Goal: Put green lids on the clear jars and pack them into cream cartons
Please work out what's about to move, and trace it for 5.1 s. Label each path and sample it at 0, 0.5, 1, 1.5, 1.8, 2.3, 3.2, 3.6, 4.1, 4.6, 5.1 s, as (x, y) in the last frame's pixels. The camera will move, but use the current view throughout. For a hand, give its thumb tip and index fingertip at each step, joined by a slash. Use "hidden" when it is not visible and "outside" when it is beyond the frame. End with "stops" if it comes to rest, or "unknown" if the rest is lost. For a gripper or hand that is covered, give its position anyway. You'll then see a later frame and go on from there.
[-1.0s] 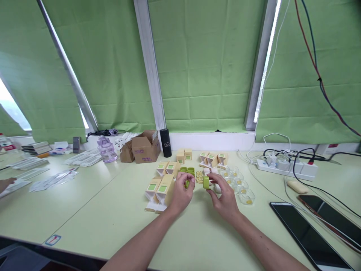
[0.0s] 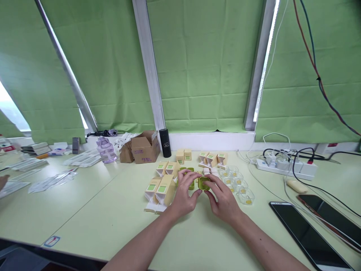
green lid with cream loop: (204, 183) (203, 183) (203, 182) (203, 182) (203, 182) (202, 180) (202, 184) (198, 180) (195, 176) stops
left hand: (202, 190)/(203, 177) (201, 189)/(203, 177) (201, 189)/(203, 177) (202, 189)/(202, 176) (201, 189)/(202, 176) (201, 184)/(200, 176) (200, 189)/(206, 178) (200, 187)/(200, 175) (198, 183)/(192, 170) stops
right hand: (209, 190)/(202, 183) (209, 190)/(200, 183) (209, 190)/(201, 184) (209, 190)/(200, 184) (208, 189)/(200, 183) (208, 189)/(204, 179) (208, 185)/(205, 181) (219, 179)/(215, 179) (222, 191)/(218, 183) (224, 191)/(219, 185) (214, 184)/(213, 178)

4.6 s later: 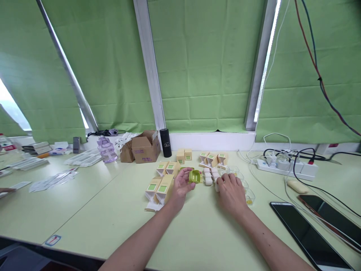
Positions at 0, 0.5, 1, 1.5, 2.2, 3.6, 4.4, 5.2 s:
green lid with cream loop: (195, 176) (194, 177) (197, 178) (197, 178) (198, 179) (201, 183) (201, 184) (201, 180)
white inner cup: (217, 186) (218, 181) (210, 180) (211, 181) (212, 182) (207, 183) stops
left hand: (197, 184)/(192, 171) (197, 185)/(192, 171) (199, 186)/(195, 172) (199, 186)/(195, 172) (198, 186)/(197, 173) (202, 191)/(201, 178) (204, 192)/(201, 180) (203, 185)/(200, 175)
right hand: (224, 191)/(220, 185) (215, 184)/(214, 178) (212, 180)/(210, 179) (213, 181)/(212, 177) (209, 185)/(210, 179) (207, 183)/(207, 183) (208, 182)/(206, 185) (210, 180)/(207, 186)

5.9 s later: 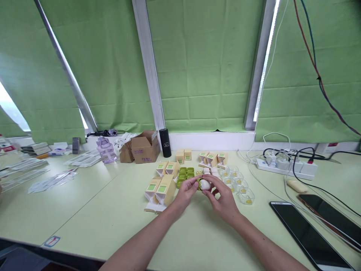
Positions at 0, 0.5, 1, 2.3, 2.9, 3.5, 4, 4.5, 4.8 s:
white inner cup: (205, 184) (205, 185) (205, 184) (204, 184) (204, 184) (203, 182) (205, 180) (208, 176) (207, 176)
left hand: (201, 182)/(205, 176) (203, 183)/(204, 176) (203, 183)/(204, 175) (207, 186)/(205, 174) (207, 186)/(205, 175) (206, 185)/(204, 172) (205, 184)/(202, 171) (195, 180)/(196, 171) (197, 186)/(202, 174)
right hand: (204, 190)/(201, 178) (206, 189)/(201, 179) (207, 188)/(202, 179) (208, 189)/(202, 180) (207, 187)/(202, 180) (207, 188)/(205, 175) (208, 186)/(207, 175) (208, 180)/(209, 173) (209, 179)/(209, 176)

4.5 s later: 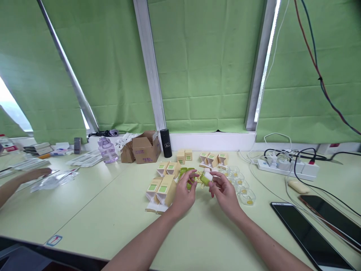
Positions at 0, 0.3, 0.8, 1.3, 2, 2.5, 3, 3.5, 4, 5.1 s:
green lid with cream loop: (205, 179) (205, 181) (203, 184) (205, 182) (199, 177) (198, 176) stops
white inner cup: (209, 176) (208, 176) hidden hidden (202, 180) (202, 180) (201, 178) stops
clear jar with yellow base: (247, 196) (247, 196) (247, 196) (247, 196) (238, 196) (232, 196) (206, 193) (208, 195) (208, 183) (206, 186)
left hand: (196, 181)/(197, 171) (198, 186)/(203, 175) (198, 188)/(206, 179) (203, 187)/(204, 175) (199, 176)/(200, 179) (198, 175)/(200, 179) (197, 175)/(198, 178) (196, 174)/(197, 177) (194, 173)/(196, 175) (195, 174)/(196, 175)
right hand: (209, 181)/(210, 174) (210, 179)/(210, 177) (209, 179)/(207, 182) (211, 178)/(208, 187) (237, 189)/(240, 189) (246, 204)/(238, 204) (212, 199)/(209, 199) (213, 204)/(207, 188) (213, 183)/(208, 176) (208, 190)/(207, 176)

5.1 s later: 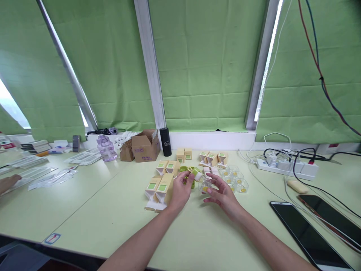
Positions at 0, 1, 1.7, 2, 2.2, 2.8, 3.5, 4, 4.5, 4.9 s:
green lid with cream loop: (195, 173) (201, 178) (202, 181) (201, 182) (202, 182) (202, 182) (207, 180) stops
white inner cup: (199, 176) (204, 183) hidden hidden hidden hidden hidden hidden hidden hidden
left hand: (194, 172)/(195, 173) (202, 179)/(199, 179) (204, 182)/(202, 178) (204, 183)/(202, 178) (204, 183)/(202, 178) (203, 182)/(202, 176) (206, 189)/(202, 175) (208, 190)/(204, 176) (207, 190)/(204, 176) (207, 190)/(202, 173)
right hand: (207, 189)/(206, 175) (208, 189)/(207, 178) (205, 191)/(205, 177) (205, 191)/(205, 177) (205, 190)/(205, 177) (205, 190)/(205, 177) (211, 184)/(211, 175) (213, 183)/(210, 176) (214, 183)/(210, 174) (208, 186)/(213, 172)

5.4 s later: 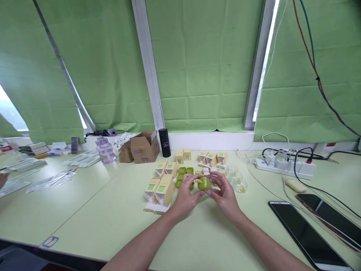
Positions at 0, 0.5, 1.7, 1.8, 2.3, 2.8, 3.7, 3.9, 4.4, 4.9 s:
green lid with cream loop: (204, 183) (205, 191) (206, 194) stops
clear jar with yellow base: (205, 185) (205, 195) (206, 199) stops
cream carton with green label: (202, 158) (202, 158) (202, 158) (202, 158) (202, 158) (201, 155) (199, 149) (210, 157) (215, 166) (217, 164)
left hand: (206, 191)/(203, 177) (206, 200)/(206, 188) (194, 175)/(197, 169) (195, 173)/(198, 169) (195, 174)/(202, 170) (192, 168)/(200, 164) (191, 181)/(206, 168) (194, 187)/(209, 180) (203, 196)/(209, 202) (200, 185)/(201, 176)
right hand: (206, 190)/(210, 173) (216, 188)/(216, 176) (211, 184)/(211, 184) (211, 184)/(211, 184) (212, 183)/(211, 185) (211, 183)/(212, 186) (214, 175)/(213, 174) (218, 171)/(213, 169) (221, 170)/(218, 167) (219, 173)/(218, 163)

